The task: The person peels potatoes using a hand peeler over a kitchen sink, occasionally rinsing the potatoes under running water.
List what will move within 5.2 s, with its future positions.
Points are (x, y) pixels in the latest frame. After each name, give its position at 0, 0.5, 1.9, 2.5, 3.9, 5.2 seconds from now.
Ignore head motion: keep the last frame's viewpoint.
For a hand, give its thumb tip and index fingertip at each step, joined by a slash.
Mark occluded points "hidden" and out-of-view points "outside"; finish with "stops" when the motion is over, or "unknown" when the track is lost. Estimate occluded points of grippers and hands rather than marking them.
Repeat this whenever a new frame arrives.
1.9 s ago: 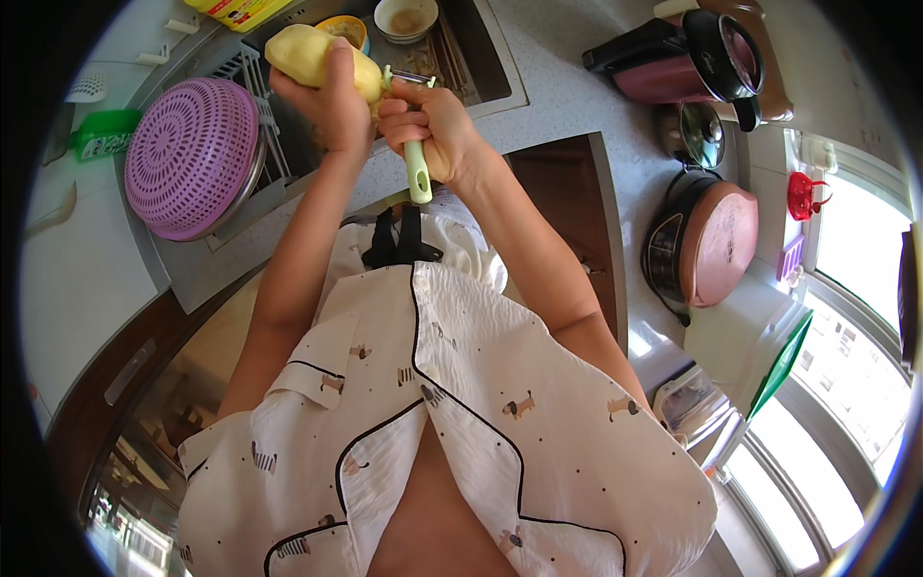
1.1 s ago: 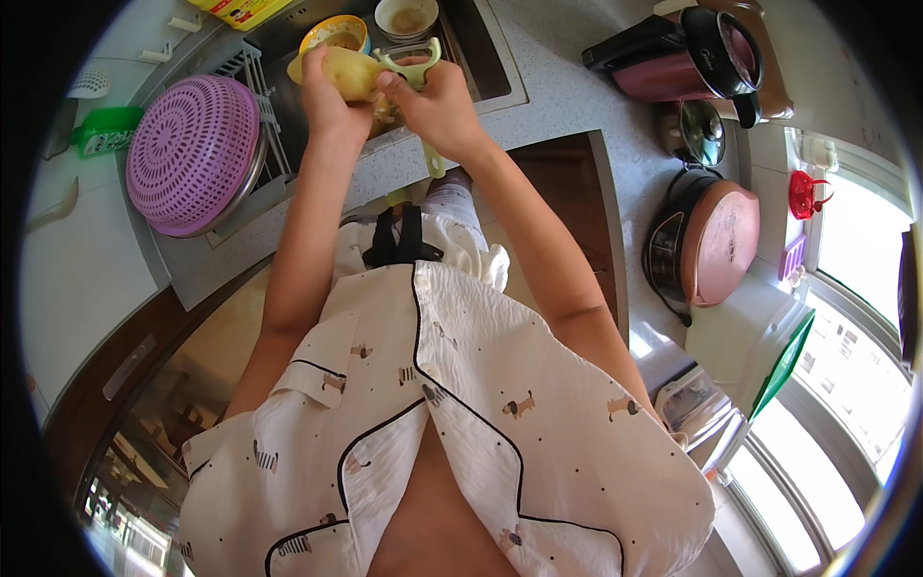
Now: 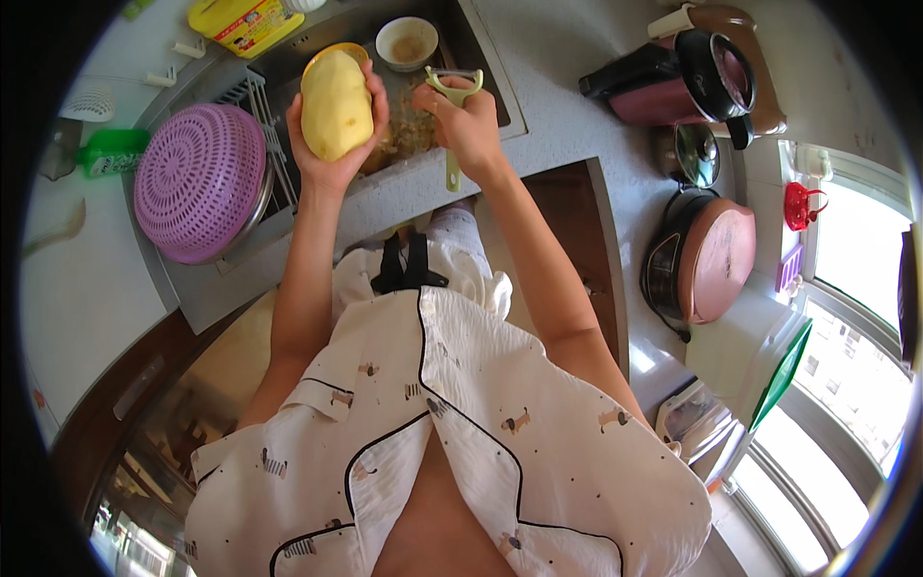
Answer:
peeled yellow potato: (336, 105) (363, 88) (351, 111) (374, 81) (360, 80) (379, 88)
light green peeler: (454, 115) outside (368, 80) (422, 71) (423, 58) (420, 100)
left hand: (292, 101)/(364, 68) (341, 58)/(379, 47) (329, 89)/(349, 82) (355, 56)/(380, 52) (335, 60)/(358, 53) (366, 65)/(356, 64)
right hand: (422, 99)/(419, 101) outside (349, 38)/(342, 44) (410, 52)/(402, 52) (409, 38)/(402, 50) (367, 84)/(385, 61)

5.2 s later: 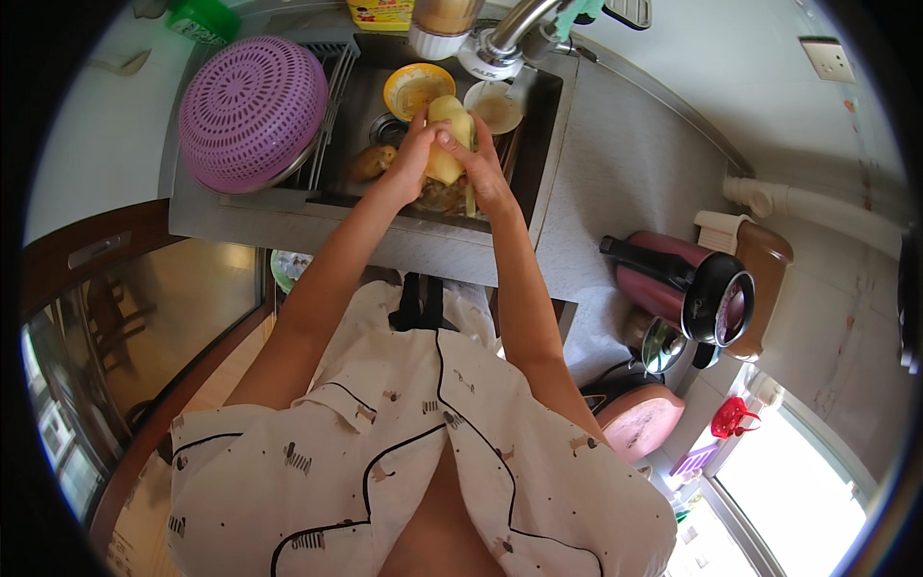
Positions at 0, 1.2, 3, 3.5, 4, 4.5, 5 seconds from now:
peeled yellow potato: (447, 138) (387, 155) (272, 142) (252, 152) stops
light green peeler: (470, 180) (398, 210) (295, 95) (379, 92) (389, 99) (391, 112) (367, 132)
purple plastic colander: (254, 114) (232, 113) hidden hidden hidden (175, 198) (132, 257)
stainless steel basin: (288, 173) (288, 163) (248, 135) (266, 125) (255, 125) (239, 120) (247, 130)
left hand: (448, 122)/(443, 108) (282, 154)/(279, 149) (250, 217)/(250, 198) (228, 166)/(220, 169) (206, 160)/(214, 151) (139, 200)/(139, 190) (99, 292)/(89, 283)
right hand: (438, 142)/(467, 121) (391, 146)/(383, 149) (273, 134)/(314, 88) (349, 94)/(377, 89) (359, 94)/(381, 100) (360, 104)/(370, 100) (342, 124)/(350, 122)

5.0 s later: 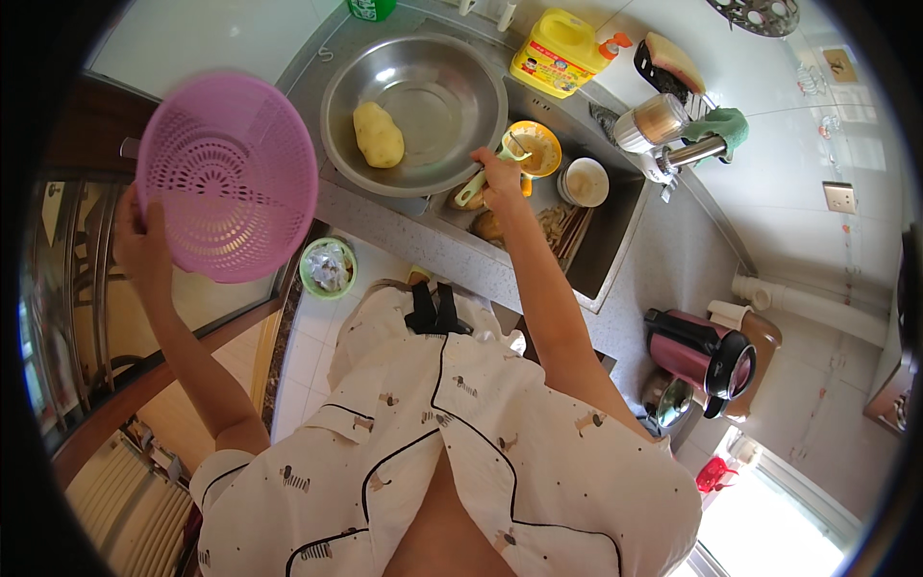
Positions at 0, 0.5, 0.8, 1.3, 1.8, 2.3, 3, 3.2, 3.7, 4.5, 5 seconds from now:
light green peeler: (493, 167) (493, 185) (551, 211) (653, 340) (659, 294) (645, 277) (648, 271) (660, 273) (662, 269) (665, 262) (666, 258)
purple plastic colander: (226, 177) (263, 115) (367, 118) (561, 229) (680, 241) (703, 255) stops
stainless steel basin: (414, 115) (430, 120) (470, 121) stops
large brown-skinned potato: (489, 226) (489, 226) (489, 226) (489, 226) (489, 226) (489, 226) (495, 226) (514, 224) (549, 220) (541, 211) (560, 201)
left hand: (152, 198)/(140, 181) (149, 157)/(144, 141) (240, 111)/(239, 93) (493, 136)/(493, 121) (539, 199)/(539, 195) (489, 218)/(487, 204) (500, 238)/(489, 217) (521, 232)/(506, 216) (558, 211)/(547, 206) (546, 186)/(546, 199) (565, 180)/(560, 188)
right hand: (475, 151)/(479, 152) (476, 153)/(474, 160) (523, 166)/(511, 174) (604, 275)/(597, 273) (657, 273)/(654, 274) (630, 250)/(623, 250) (569, 255)/(569, 255) (583, 254)/(576, 244) (568, 237)/(581, 235) (542, 256)/(544, 252) (668, 157)/(669, 162)

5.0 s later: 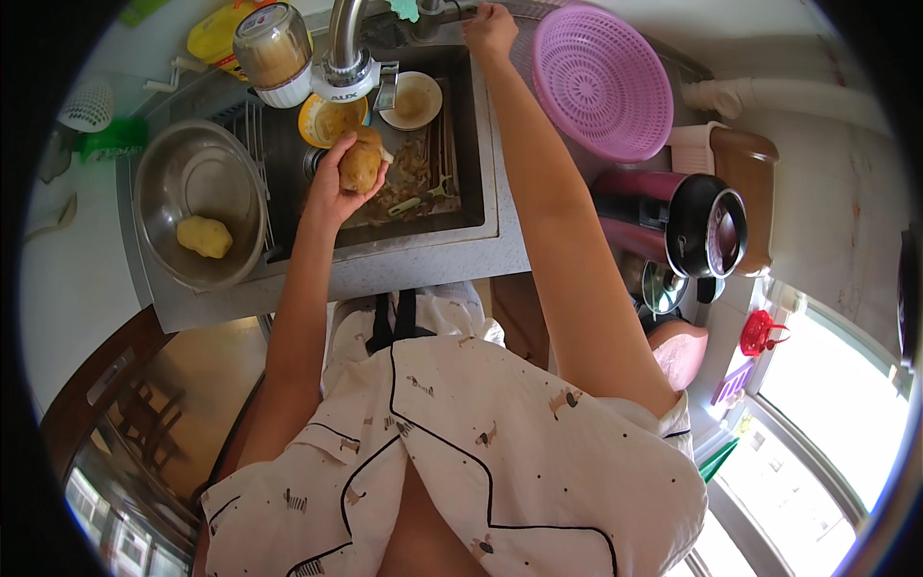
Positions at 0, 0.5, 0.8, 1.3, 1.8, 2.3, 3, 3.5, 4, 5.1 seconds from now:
large brown-skinned potato: (361, 162) (366, 142) (371, 154) (369, 143) (356, 141) (362, 138) (359, 123) (364, 129) (365, 114) (355, 137)
left hand: (354, 135)/(367, 138) (345, 122)/(363, 124) (356, 121)/(372, 135) (378, 125)/(368, 131) (357, 96)/(346, 92) (345, 99)/(354, 101) (343, 98)/(341, 97) (346, 90)/(359, 88) (332, 82)/(337, 84) (326, 115)/(333, 115)
right hand: (479, 5)/(490, 7) (361, 132)/(378, 115) (383, 114)/(372, 130) (394, 107)/(374, 112) (381, 146)/(369, 148) (384, 114)/(380, 118) (378, 106)/(381, 120) (390, 107)/(366, 119) (395, 83)/(390, 101) (391, 139)/(412, 130)

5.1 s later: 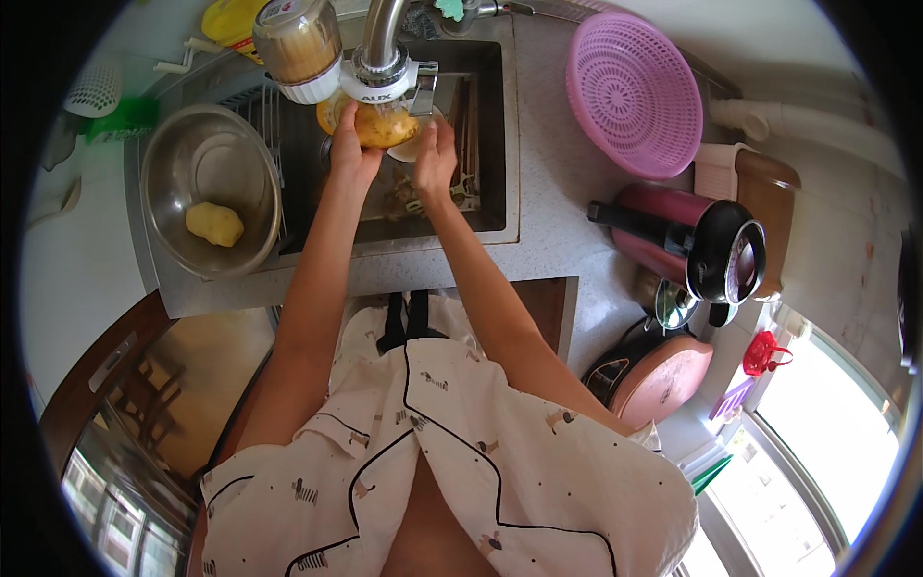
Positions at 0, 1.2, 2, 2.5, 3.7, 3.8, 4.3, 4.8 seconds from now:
light green peeler: (444, 198) (444, 198) (444, 198) (444, 198) (433, 200) (431, 201) (411, 180) (425, 135)
large brown-skinned potato: (384, 127) (411, 115) (408, 119) (387, 110) (391, 133) (387, 137) (360, 160) (359, 168)
left hand: (354, 101)/(361, 101) (403, 94)/(380, 89) (385, 76)/(412, 79) (361, 83)/(379, 78) (367, 107)/(390, 112) (362, 113)/(383, 117) (335, 137)/(359, 137) (337, 143)/(362, 145)
right hand: (419, 132)/(442, 124) (441, 101)/(426, 95) (445, 118)/(417, 120) (411, 101)/(412, 111) (433, 193)/(433, 192) (439, 196)/(438, 195) (410, 191)/(412, 174) (429, 153)/(435, 132)

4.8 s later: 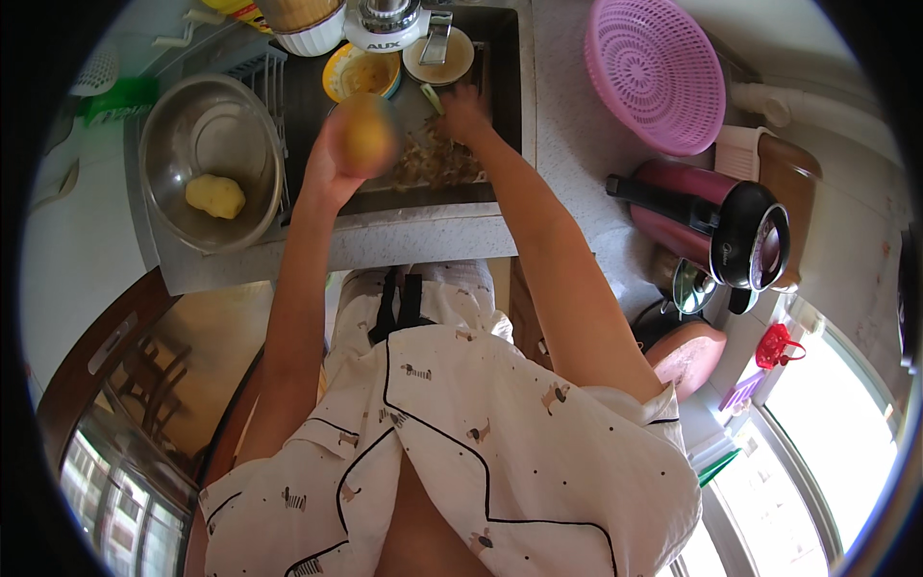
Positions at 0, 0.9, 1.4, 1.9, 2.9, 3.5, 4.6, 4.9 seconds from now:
light green peeler: (436, 101) (437, 136) (469, 136) (422, 151) (420, 165) (435, 166) (414, 164) (457, 128)
large brown-skinned potato: (365, 136) (394, 149) (386, 162) (375, 170) (378, 159) (379, 166) (380, 175) (376, 179)
left hand: (342, 109)/(369, 112) (393, 115)/(413, 121) (380, 129)/(392, 137) (375, 132)/(389, 142) (370, 129)/(385, 139) (373, 130)/(391, 143) (374, 138)/(393, 149) (375, 144)/(393, 161)
right hand: (439, 124)/(445, 103) (410, 160)/(432, 135) (447, 149)/(466, 138) (408, 164)/(431, 150) (397, 179)/(417, 165) (408, 176)/(435, 161) (390, 183)/(407, 164) (432, 143)/(454, 130)

